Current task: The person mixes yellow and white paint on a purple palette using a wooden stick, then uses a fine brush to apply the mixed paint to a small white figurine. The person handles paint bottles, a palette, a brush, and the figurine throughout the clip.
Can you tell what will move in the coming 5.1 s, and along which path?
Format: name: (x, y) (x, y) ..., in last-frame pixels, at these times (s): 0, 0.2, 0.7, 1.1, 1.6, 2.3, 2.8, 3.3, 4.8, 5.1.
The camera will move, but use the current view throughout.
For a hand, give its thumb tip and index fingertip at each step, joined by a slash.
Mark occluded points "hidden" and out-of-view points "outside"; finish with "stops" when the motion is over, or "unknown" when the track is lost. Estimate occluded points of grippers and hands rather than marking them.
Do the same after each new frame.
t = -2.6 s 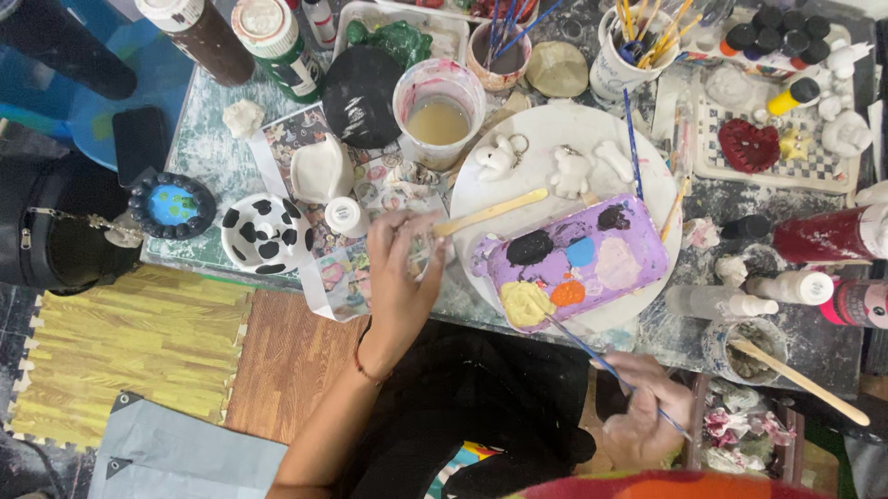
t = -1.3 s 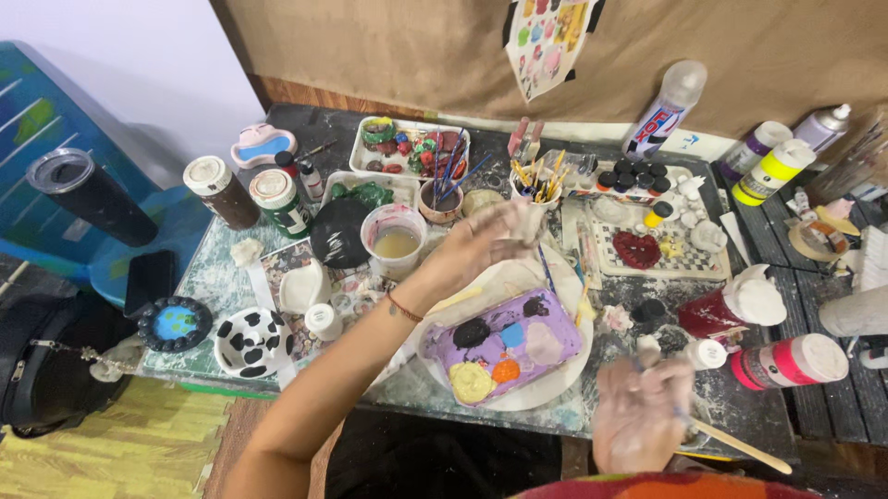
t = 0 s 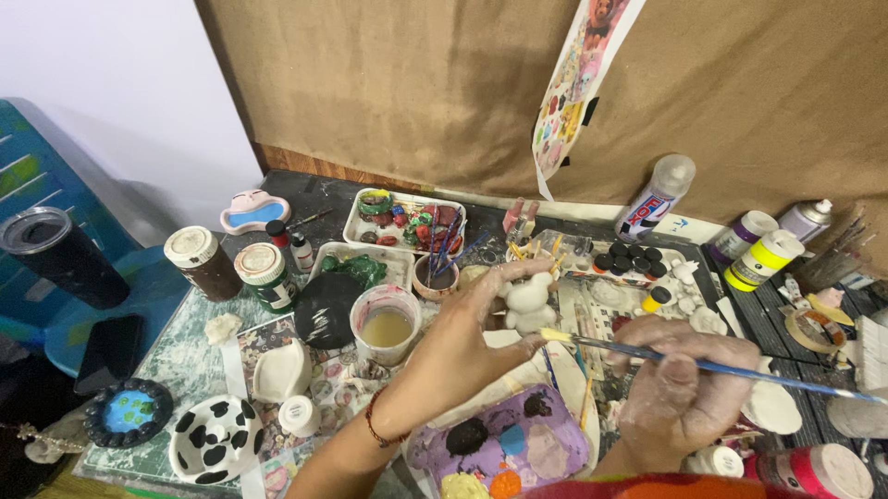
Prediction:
blue-handled fine paintbrush: (710, 366) (716, 377) (727, 377) (728, 383) (735, 405) (705, 401) (723, 405) (724, 401) (732, 378) (705, 341)
small white bear figurine: (529, 301) (530, 312) (532, 303) (542, 303) (559, 322) stops
left hand: (539, 345)/(541, 268) (545, 353)/(548, 277) (553, 345)/(553, 266) (555, 343)/(558, 268) (570, 367)/(576, 283) (565, 355)/(576, 281) (564, 358)/(576, 282) (561, 355)/(574, 280) (562, 361)/(564, 283) (562, 366)/(567, 286)
right hand: (686, 366)/(686, 351) (693, 389)/(701, 367) (695, 372)/(698, 358) (711, 386)/(709, 360) (735, 417)/(729, 385) (673, 392)/(674, 363) (688, 391)/(689, 365) (688, 387)/(660, 360) (715, 367)/(709, 359) (701, 338)/(680, 340)

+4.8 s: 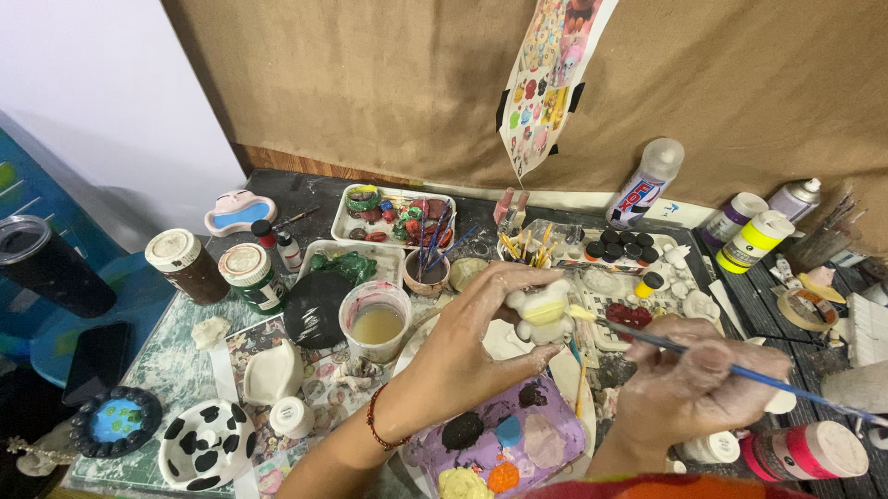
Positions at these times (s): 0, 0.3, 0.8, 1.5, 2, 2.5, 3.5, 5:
blue-handled fine paintbrush: (730, 367) (701, 330) (705, 339) (728, 381) (729, 400) (708, 396) (633, 398) (705, 392)
left hand: (556, 356)/(556, 275) (556, 360)/(559, 279) (551, 376)/(566, 290) (554, 358)/(562, 278) (548, 351)/(559, 280) (548, 352)/(567, 289) (543, 346)/(559, 278) (539, 336)/(562, 280)
right hand: (711, 358)/(706, 348) (697, 327)/(676, 330) (684, 332)/(663, 323) (709, 368)/(696, 356) (716, 390)/(695, 360) (701, 395)/(691, 362) (632, 387)/(619, 365) (664, 369)/(652, 355)

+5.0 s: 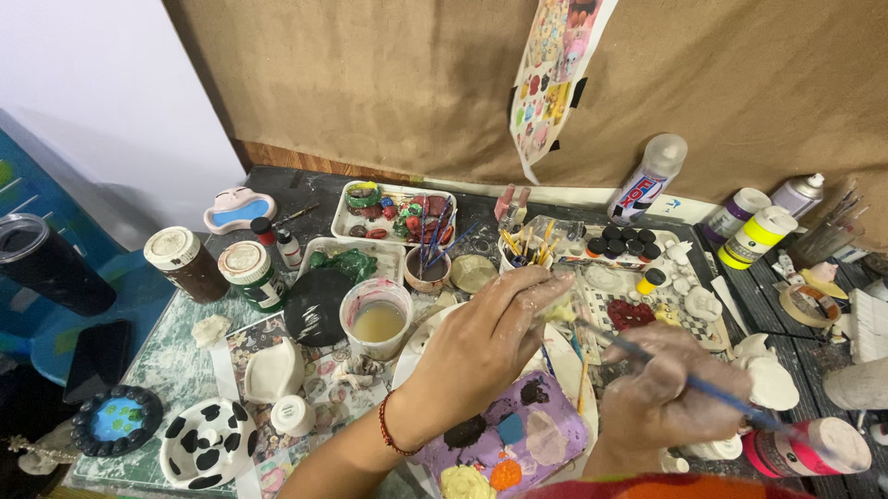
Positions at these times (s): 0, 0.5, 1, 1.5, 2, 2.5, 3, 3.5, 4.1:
blue-handled fine paintbrush: (708, 388) (720, 362) (695, 395) (695, 387) (725, 359) (740, 377) (731, 364) (733, 352) (758, 356)
small white bear figurine: (558, 304) (544, 306) (537, 303) (540, 308) (546, 312) (546, 314) (549, 311) stops
left hand: (541, 333)/(564, 277) (551, 347)/(558, 272) (550, 347)/(552, 264) (550, 354)/(553, 269) (550, 365)/(556, 281) (549, 369)/(558, 281) (554, 357)/(560, 282) (559, 345)/(561, 291) (557, 341)/(559, 292)
right hand: (667, 366)/(655, 351) (693, 358)/(692, 346) (655, 363)/(632, 345) (681, 377)/(685, 351) (711, 355)/(703, 340) (732, 367)/(718, 348) (721, 349)/(706, 344) (714, 343)/(706, 333) (771, 343)/(738, 348)

